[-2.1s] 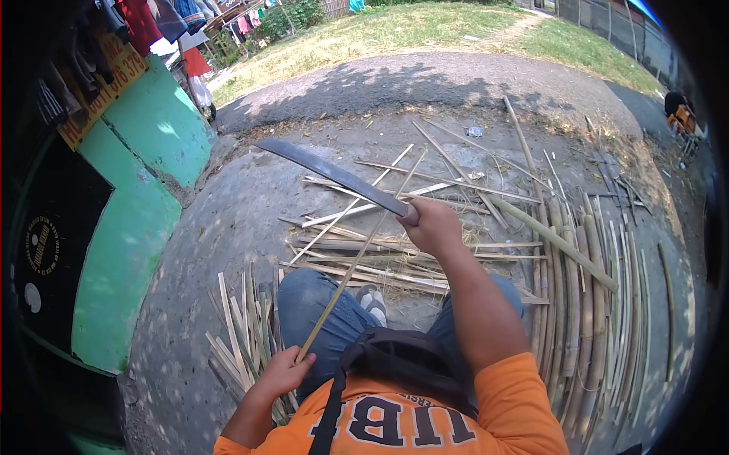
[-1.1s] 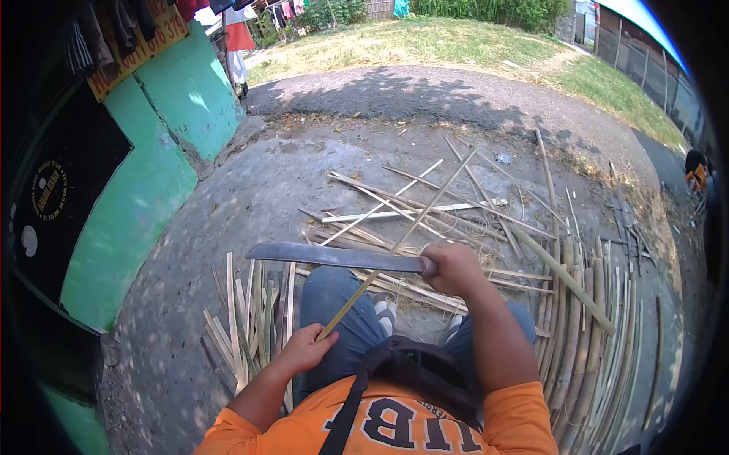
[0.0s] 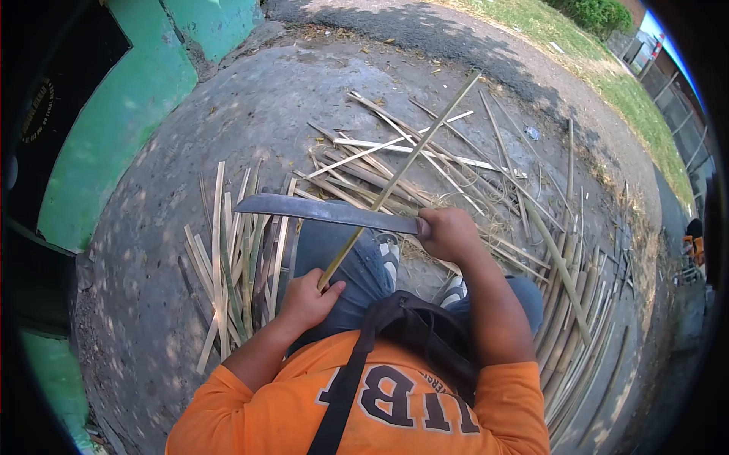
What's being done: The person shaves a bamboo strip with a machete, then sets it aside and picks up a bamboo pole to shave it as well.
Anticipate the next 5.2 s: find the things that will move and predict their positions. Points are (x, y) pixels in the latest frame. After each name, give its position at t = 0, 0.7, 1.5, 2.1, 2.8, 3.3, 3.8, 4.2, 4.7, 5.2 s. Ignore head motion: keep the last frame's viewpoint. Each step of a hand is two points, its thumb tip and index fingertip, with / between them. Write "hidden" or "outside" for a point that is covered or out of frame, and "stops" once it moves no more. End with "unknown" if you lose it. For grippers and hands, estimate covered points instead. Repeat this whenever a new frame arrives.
machete: (342, 214) (371, 178) (379, 169) (372, 190) (374, 194) (426, 138) (403, 175) (389, 207) (385, 206) (431, 144)
long flat bamboo strip: (393, 182) (400, 182) (405, 182) (407, 188) (408, 189) (410, 179) (411, 177) (413, 181) (416, 180) (421, 177)
right hand: (423, 227)/(427, 226) (443, 214)/(445, 212) (442, 215)/(448, 213) (439, 224)/(449, 220) (449, 218)/(452, 216) (470, 197)/(470, 198) (461, 222)/(459, 214) (455, 235)/(456, 228) (451, 222)/(460, 218) (469, 213)/(480, 210)

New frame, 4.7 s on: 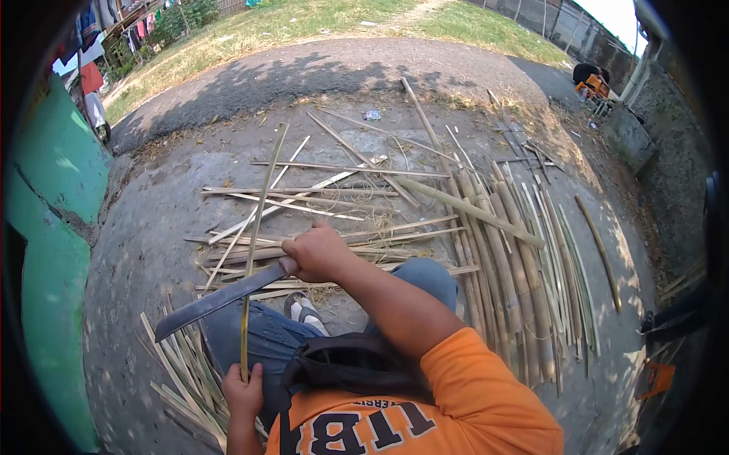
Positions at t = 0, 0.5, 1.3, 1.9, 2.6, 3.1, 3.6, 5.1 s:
machete: (231, 292) (229, 222) (224, 287) (224, 269) (232, 292) (225, 305) (215, 271) (220, 306)
long flat bamboo strip: (252, 250) (250, 247) (246, 258) (256, 258) (257, 257) (245, 254) (241, 252) (240, 261)
right hand: (292, 267)/(298, 258) (292, 254)/(304, 243) (283, 254)/(289, 247) (290, 243)/(295, 240) (298, 264)/(299, 260) (296, 279)/(292, 274) (288, 263)/(288, 258) (288, 273)/(287, 268)

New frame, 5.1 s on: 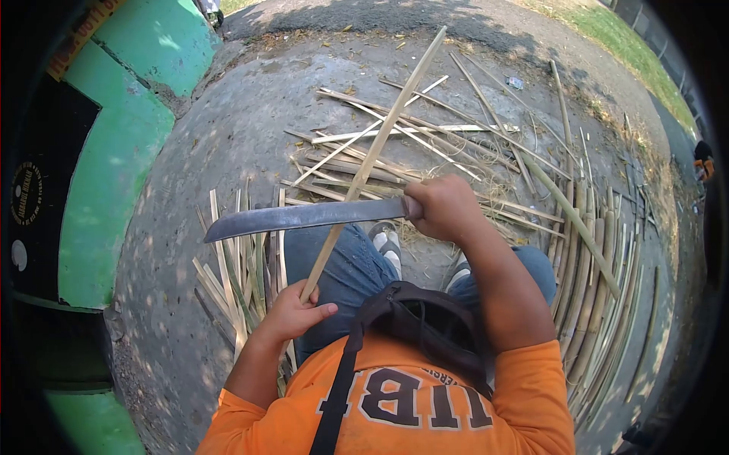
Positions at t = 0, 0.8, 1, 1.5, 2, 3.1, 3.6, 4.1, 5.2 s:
machete: (321, 214) (317, 214) (319, 213) (327, 186) (354, 166) hidden hidden hidden (328, 244)
long flat bamboo strip: (363, 173) (354, 182) (356, 183) (360, 175) (366, 158) hidden hidden hidden (388, 188)
right hand: (416, 207)/(418, 201) (404, 205)/(411, 204) (408, 203)/(414, 202) (415, 200)/(418, 195) (429, 206)/(444, 199) unknown

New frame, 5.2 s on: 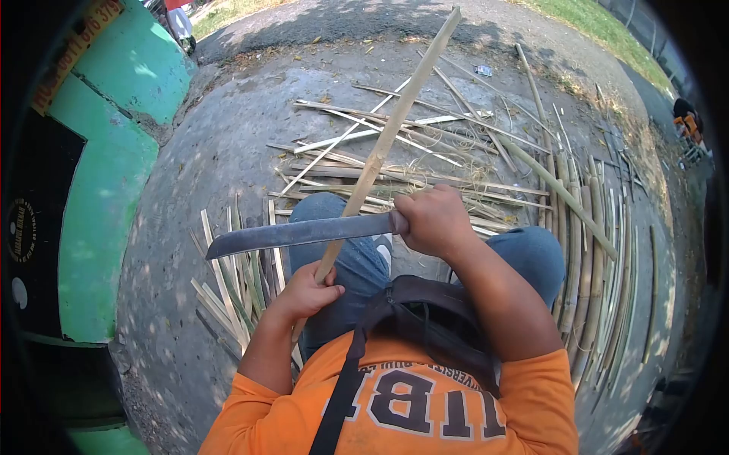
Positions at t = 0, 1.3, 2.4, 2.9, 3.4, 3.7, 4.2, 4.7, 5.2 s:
machete: (319, 230) (321, 168) (365, 119) (386, 93) (359, 133) (338, 193) (330, 202) (336, 179) (351, 149)
long flat bamboo strip: (369, 173) (360, 161) (357, 167) (354, 159) (368, 153) (374, 157) (378, 169) stops
right hand: (401, 216)/(408, 215) (409, 182)/(411, 183) (432, 159)/(436, 160) (430, 151)/(441, 155) (444, 164)/(451, 162) (428, 188)/(434, 186) (412, 196)/(415, 193) (415, 186)/(418, 184) (425, 175)/(425, 173)

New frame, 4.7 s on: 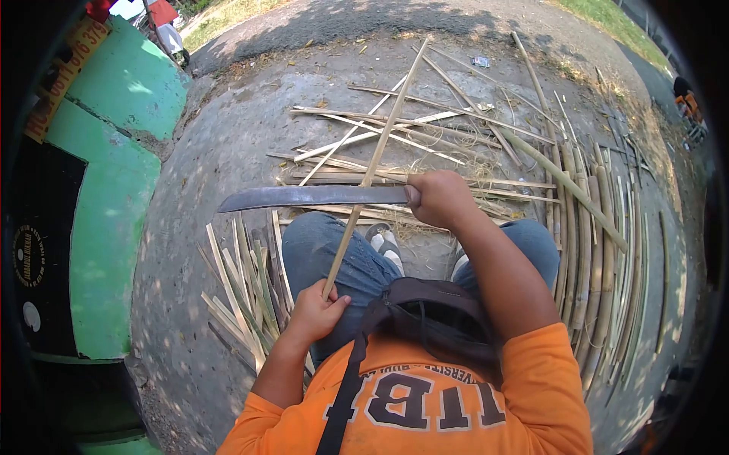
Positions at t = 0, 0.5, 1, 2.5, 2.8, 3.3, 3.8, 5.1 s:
machete: (330, 196) (343, 163) (337, 177) (327, 193) (348, 154) (348, 153) (326, 204) (342, 163)
right hand: (413, 197)/(416, 195) (422, 185)/(423, 182) (420, 192)/(422, 190) (415, 199)/(417, 197) (424, 179)/(425, 179) (424, 187)/(424, 183) (412, 207)/(411, 204) (419, 186)/(422, 185)

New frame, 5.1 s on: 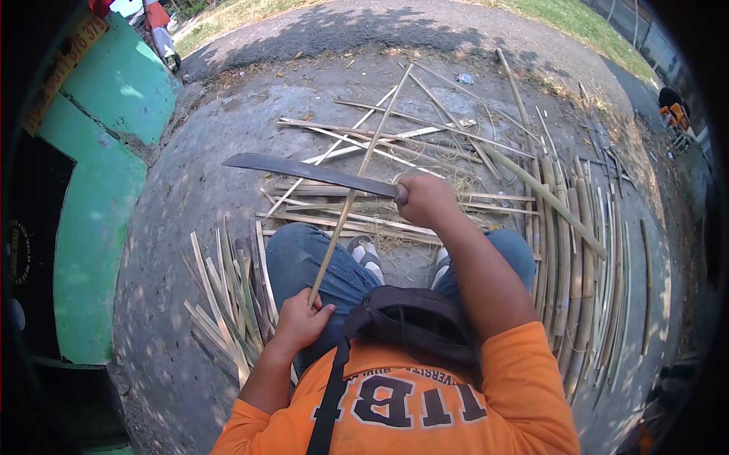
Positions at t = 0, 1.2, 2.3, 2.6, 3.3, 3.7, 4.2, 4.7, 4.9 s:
machete: (327, 175) (350, 132) (514, 151) (507, 145) (336, 109) (294, 155) (292, 196) (286, 197) (286, 192)
long flat bamboo strip: (351, 196) (354, 188) (257, 185) (246, 132) (293, 151) (288, 176) (298, 172) (309, 178) (310, 177)
left hand: (333, 306)/(316, 309) (331, 313)/(311, 310) (271, 308)/(256, 317) (248, 259)/(243, 272) (266, 228)/(284, 257) (267, 220)/(283, 251) (276, 215)/(290, 249) (286, 213)/(298, 249) (288, 211)/(301, 248)
right hand: (400, 198)/(403, 198) (414, 176)/(418, 176) (481, 164)/(486, 172) (474, 170)/(476, 180) (399, 163)/(416, 160) (354, 196)/(370, 191) (370, 200)/(373, 194) stops

